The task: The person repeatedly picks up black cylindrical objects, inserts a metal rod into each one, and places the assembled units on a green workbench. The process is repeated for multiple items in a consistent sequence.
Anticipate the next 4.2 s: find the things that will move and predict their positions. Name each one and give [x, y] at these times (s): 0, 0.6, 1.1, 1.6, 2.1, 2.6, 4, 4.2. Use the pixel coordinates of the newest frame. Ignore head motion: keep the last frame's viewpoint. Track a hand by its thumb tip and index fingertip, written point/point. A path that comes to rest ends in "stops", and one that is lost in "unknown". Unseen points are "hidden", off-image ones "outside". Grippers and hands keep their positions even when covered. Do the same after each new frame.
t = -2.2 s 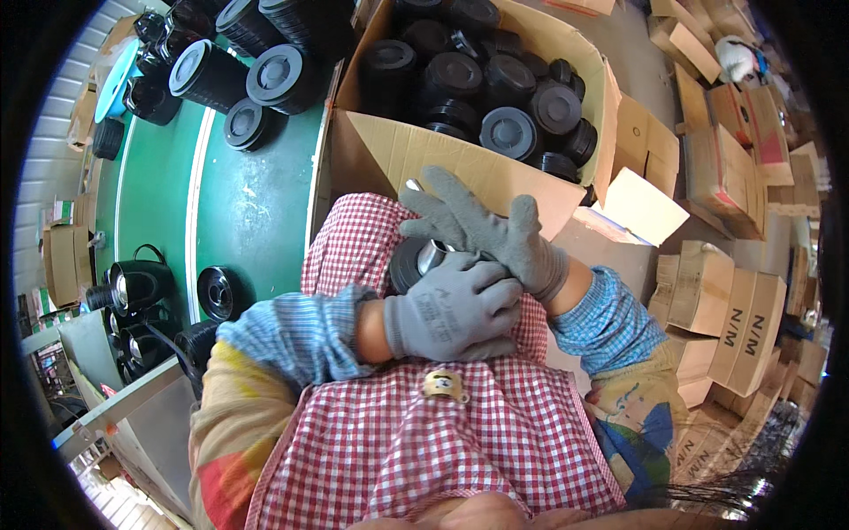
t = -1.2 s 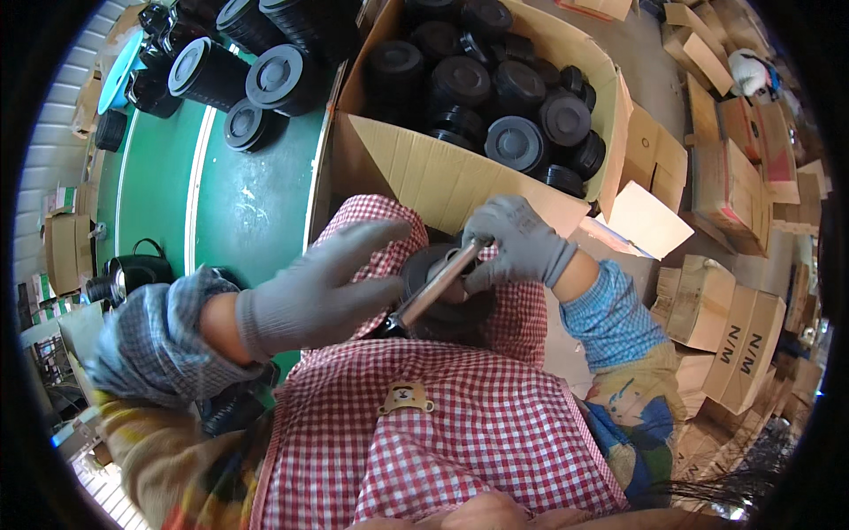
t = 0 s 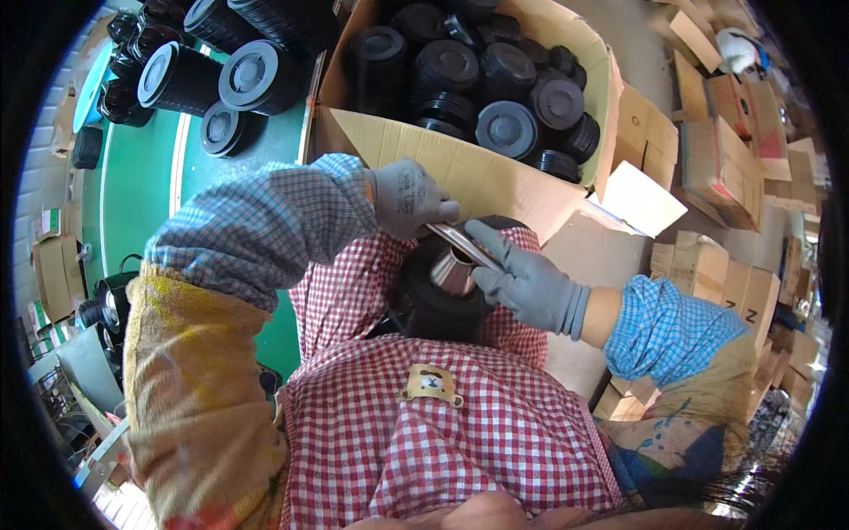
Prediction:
metal T-handle socket tool: [459, 254] [512, 187] [250, 213] [234, 214] stops
glossy black thermos jug: [438, 302] [413, 281] [130, 182] [121, 143] stops
glossy black thermos jug: [117, 297] [117, 297] [117, 297] [117, 297] [130, 292] [188, 260] [420, 289] [422, 295]
round black screw cap: [443, 278] [407, 245] hidden hidden hidden hidden hidden hidden
left hand: [412, 242]/[440, 214] [373, 315]/[379, 302] [132, 199]/[137, 197] [123, 150]/[129, 154] [141, 287]/[118, 287] [210, 311]/[188, 301] [179, 80]/[164, 65] [154, 81]/[144, 68]
right hand: [472, 279]/[466, 235] [527, 203]/[526, 175] [291, 213]/[274, 184] [323, 207]/[312, 169] [425, 203]/[422, 178] [441, 233]/[429, 180] [434, 318]/[419, 272] [446, 288]/[446, 217]

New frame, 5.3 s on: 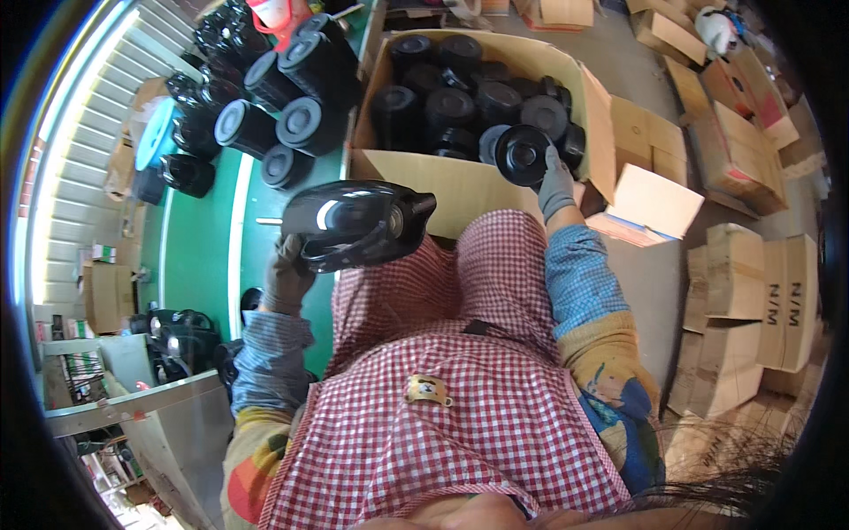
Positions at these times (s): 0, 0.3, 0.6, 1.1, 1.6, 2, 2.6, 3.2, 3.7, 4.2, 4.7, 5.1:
glossy black thermos jug: [356, 225] [347, 225] [391, 224] [457, 278] [459, 274] [455, 275] [443, 287] stops
round black screw cap: [524, 155] [512, 152] [532, 154] [494, 206] [482, 199] [482, 206] [452, 232] [448, 253] [451, 252] [453, 256] [442, 255] [450, 248]
left hand: [299, 241]/[311, 223] [325, 251]/[317, 232] [362, 264]/[366, 226] [447, 311]/[441, 293] [461, 288]/[459, 245] [442, 278]/[468, 252] [407, 213]/[434, 196] [435, 246]/[454, 242] [434, 244]/[453, 244] [440, 251]/[454, 246] [432, 227]/[457, 230] [421, 233]/[439, 204]
right hand: [551, 145]/[543, 153] [540, 141]/[534, 145] [552, 153]/[552, 148] [522, 227]/[519, 190] [509, 221]/[512, 184] [505, 224]/[510, 189] [471, 261]/[469, 222] [473, 268]/[469, 261] [481, 251]/[470, 259] [481, 256]/[477, 262] [457, 265]/[453, 224] [490, 244]/[473, 205]

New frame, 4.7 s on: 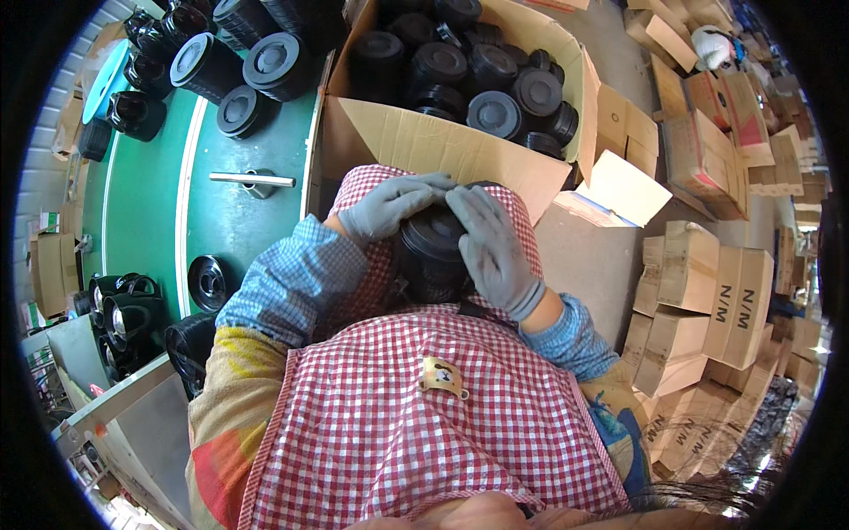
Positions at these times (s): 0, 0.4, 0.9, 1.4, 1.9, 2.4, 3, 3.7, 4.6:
metal T-handle socket tool: [256, 180] [256, 180] [256, 180] [256, 180] [256, 180] [256, 180] [256, 180] [256, 180] [460, 196]
left hand: [428, 195]/[453, 200] [420, 202]/[439, 170] [431, 213]/[421, 151] [429, 216]/[418, 154] [426, 191]/[413, 151] [459, 202]/[474, 192] [463, 223]/[488, 210] [428, 147]/[434, 139] [433, 199]/[418, 187]
right hand: [456, 242]/[454, 195] [503, 226]/[480, 177] [454, 283]/[442, 222] [464, 292]/[441, 240] [461, 323]/[436, 256] [481, 254]/[448, 191] [422, 282]/[386, 238] [501, 172]/[486, 135] [492, 202]/[470, 168]

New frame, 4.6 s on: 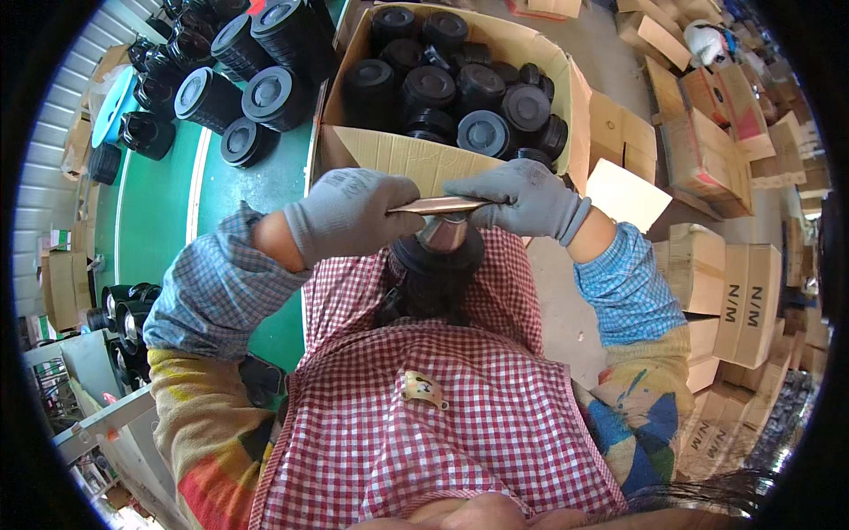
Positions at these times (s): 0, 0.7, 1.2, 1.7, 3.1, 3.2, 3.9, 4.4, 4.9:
metal T-handle socket tool: [442, 216] [448, 244] [438, 240] [415, 190] [449, 237] [451, 240] [458, 234] [445, 251] [425, 218]
round black screw cap: [439, 246] [451, 265] [440, 245] [412, 220] [409, 229] [410, 232] [417, 200] [437, 186] [460, 248]
left hand: [413, 221]/[400, 210] [435, 246]/[413, 247] [428, 194]/[418, 202] [502, 288]/[521, 244] [529, 265]/[531, 241] [529, 274]/[531, 250] [507, 297]/[502, 283] [381, 216]/[405, 180] [435, 265]/[416, 234]
right hand: [471, 219]/[450, 189] [476, 243]/[443, 225] [497, 243]/[422, 196] [528, 151]/[431, 160] [391, 216]/[398, 215] [398, 227]/[407, 219] [433, 188]/[443, 195] [466, 243]/[461, 201] [440, 235]/[432, 195]

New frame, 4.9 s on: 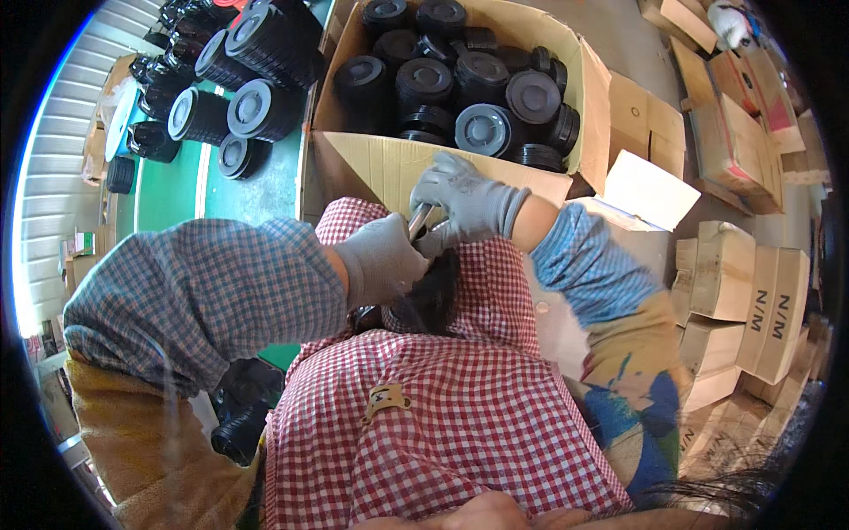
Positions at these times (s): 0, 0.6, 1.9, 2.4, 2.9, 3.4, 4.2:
metal T-handle socket tool: [419, 225] [440, 237] [528, 202] [370, 145] [252, 222] stops
glossy black thermos jug: [424, 302] [424, 302] [408, 275] [209, 211] [164, 159] [168, 120] [159, 123]
round black screw cap: [432, 274] [431, 258] [395, 246] hidden hidden hidden hidden
left hand: [415, 285]/[399, 250] [418, 266]/[419, 239] [362, 331]/[375, 323] [204, 251]/[206, 242] [163, 169]/[168, 169] [170, 118]/[176, 119] [169, 309]/[156, 304]
right hand: [423, 252]/[419, 205] [452, 259]/[431, 227] [539, 232]/[536, 218] [405, 170]/[398, 137] [282, 226]/[266, 198] [414, 200]/[419, 178] [450, 205]/[451, 184]

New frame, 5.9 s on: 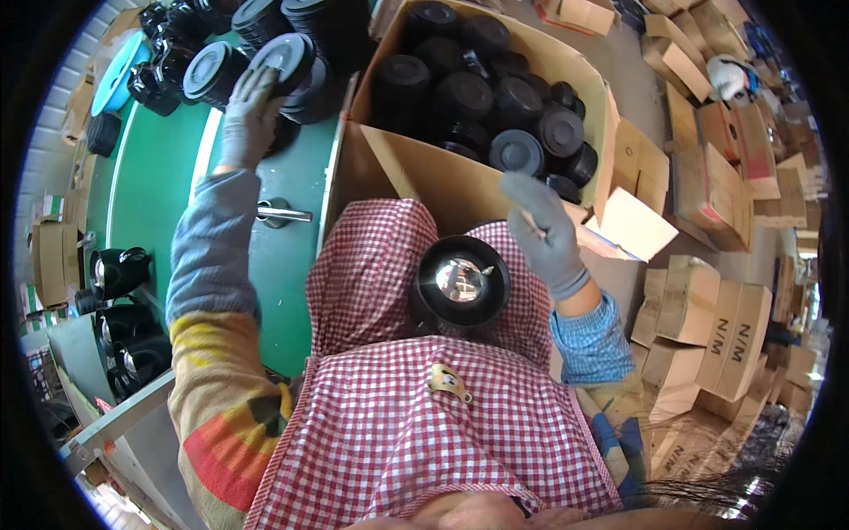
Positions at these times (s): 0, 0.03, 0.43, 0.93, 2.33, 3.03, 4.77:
round black screw cap: [281, 64] [288, 61] [478, 257] [477, 292] [470, 282] [465, 281] hidden
left hand: [286, 99]/[284, 73] [290, 104]/[290, 78] [436, 255]/[463, 228] [453, 271]/[470, 268] [445, 300]/[456, 272] [436, 299]/[453, 271] [483, 212]/[497, 201]
right hand: [509, 219]/[507, 187] [515, 213]/[512, 180] [533, 255]/[485, 240] [486, 296]/[497, 299] [486, 269]/[470, 244] [478, 260]/[466, 231] [452, 339]/[421, 300]

